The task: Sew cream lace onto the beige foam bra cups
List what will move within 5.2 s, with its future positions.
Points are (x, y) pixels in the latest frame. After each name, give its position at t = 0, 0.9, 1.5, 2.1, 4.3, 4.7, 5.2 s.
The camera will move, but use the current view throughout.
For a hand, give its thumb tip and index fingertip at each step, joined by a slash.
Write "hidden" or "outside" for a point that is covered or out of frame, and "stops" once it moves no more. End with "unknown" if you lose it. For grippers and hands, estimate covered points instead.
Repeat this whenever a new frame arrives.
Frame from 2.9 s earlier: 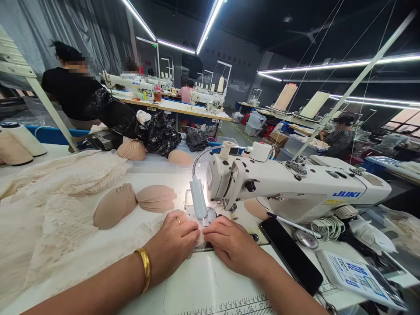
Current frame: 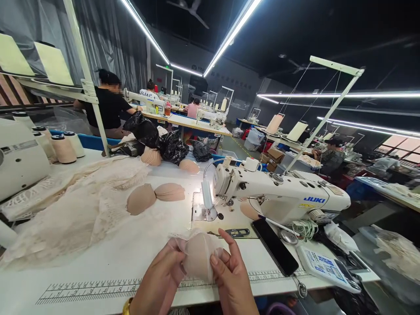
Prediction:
beige foam bra cup with cream lace: (199, 256) (205, 255) (206, 255) (198, 251) (208, 225) stops
right hand: (214, 256)/(219, 232) (213, 251)/(222, 232) (217, 248)/(222, 233) (215, 238)/(211, 242) (223, 224)/(215, 231) (226, 219)/(216, 218) (228, 213)/(220, 213)

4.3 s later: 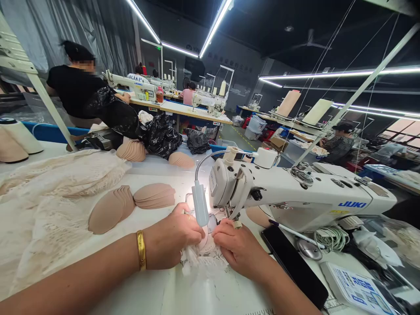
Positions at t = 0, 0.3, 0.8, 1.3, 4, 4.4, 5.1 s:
beige foam bra cup with cream lace: (203, 243) (205, 239) (204, 240) (201, 235) (201, 226) (201, 233) (193, 211)
left hand: (191, 254)/(187, 255) (199, 241)/(198, 241) (185, 239)/(197, 240) (194, 257)/(192, 239) (185, 226)/(198, 231) (194, 238)/(190, 247) (192, 220)/(193, 229)
right hand: (224, 239)/(213, 250) (227, 232)/(215, 230) (230, 226)/(219, 226) (219, 234)/(211, 238) (227, 225)/(219, 226) (222, 238)/(211, 242) (220, 234)/(208, 230)

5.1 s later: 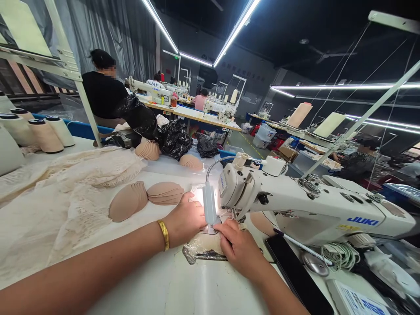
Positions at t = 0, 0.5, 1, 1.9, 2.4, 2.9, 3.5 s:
beige foam bra cup with cream lace: (200, 210) (184, 196) (145, 299) outside outside outside outside
left hand: (199, 219)/(199, 227) (186, 212)/(186, 214) (125, 283)/(149, 242) unknown
right hand: (225, 235)/(213, 230) (216, 245)/(210, 252) (195, 258)/(194, 249) (184, 252)/(185, 251) outside outside/(180, 291) outside

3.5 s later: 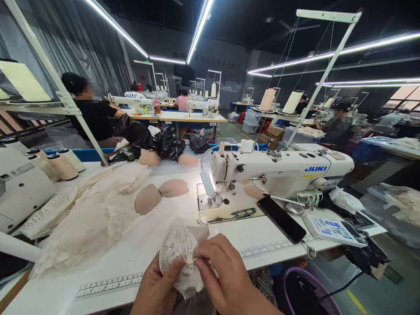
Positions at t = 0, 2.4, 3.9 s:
beige foam bra cup with cream lace: (184, 256) (194, 266) (219, 264)
right hand: (202, 264)/(193, 258) (215, 249)/(219, 254) (238, 237)/(233, 232)

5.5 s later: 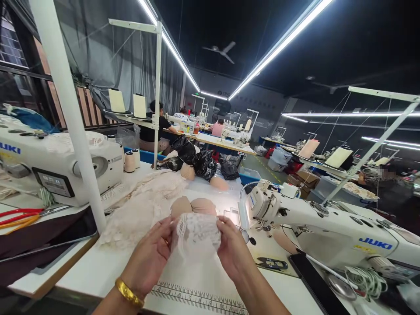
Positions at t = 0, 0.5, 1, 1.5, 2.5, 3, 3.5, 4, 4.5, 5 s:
beige foam bra cup with cream lace: (197, 236) (205, 201) stops
beige foam bra cup: (180, 207) (180, 207) (180, 207) (180, 207) (185, 206) (206, 224) (212, 291) (229, 290) (221, 228) (227, 238)
sheer cream lace piece: (194, 243) (194, 243) (194, 243) (214, 277) (210, 266) (209, 267) (220, 294) (238, 296) (222, 240) (225, 249)
left hand: (174, 222)/(173, 218) (194, 260)/(190, 275) (210, 244)/(199, 245) (220, 251)/(204, 251) (183, 208)/(184, 203) (204, 213)/(202, 211) (238, 288)/(246, 240) (244, 297)/(249, 272) (217, 228)/(216, 238) (224, 240)/(224, 249)
right hand: (218, 219)/(220, 219) (215, 240)/(216, 239) (246, 260)/(243, 252) (235, 247)/(235, 260) (239, 240)/(235, 250) (245, 235)/(234, 247) (232, 276)/(229, 272) (242, 281)/(239, 273) (244, 241)/(236, 249) (247, 245)/(236, 246)

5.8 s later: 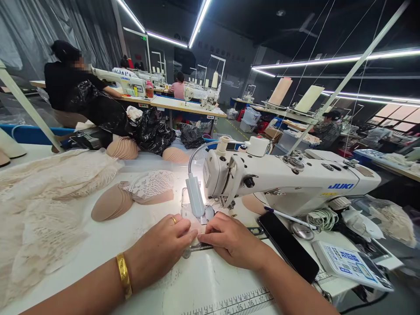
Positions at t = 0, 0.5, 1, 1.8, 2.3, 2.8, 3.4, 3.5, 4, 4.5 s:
beige foam bra cup: (190, 231) (191, 225) (192, 219) (192, 213) (176, 244) (172, 312) (181, 299) (181, 300) (186, 281) (193, 238)
sheer cream lace piece: (186, 247) (187, 241) (188, 235) (194, 225) (169, 258) (148, 309) (157, 299) (157, 299) (165, 275) (197, 267)
left hand: (177, 239)/(193, 241) (188, 231)/(202, 230) (193, 220)/(196, 227) (193, 216)/(190, 222) outside/(197, 298) (145, 266)/(157, 270) (156, 267)/(162, 260) (156, 271)/(165, 258) outside/(197, 290) (184, 258)/(187, 271)
right hand: (214, 236)/(200, 243) (213, 232)/(199, 231) (214, 226)/(202, 223) (214, 226)/(202, 226) (184, 244)/(192, 220) (189, 311)/(202, 253) (196, 298)/(209, 248) (197, 297)/(208, 249) (203, 294)/(213, 237) (214, 228)/(204, 238)

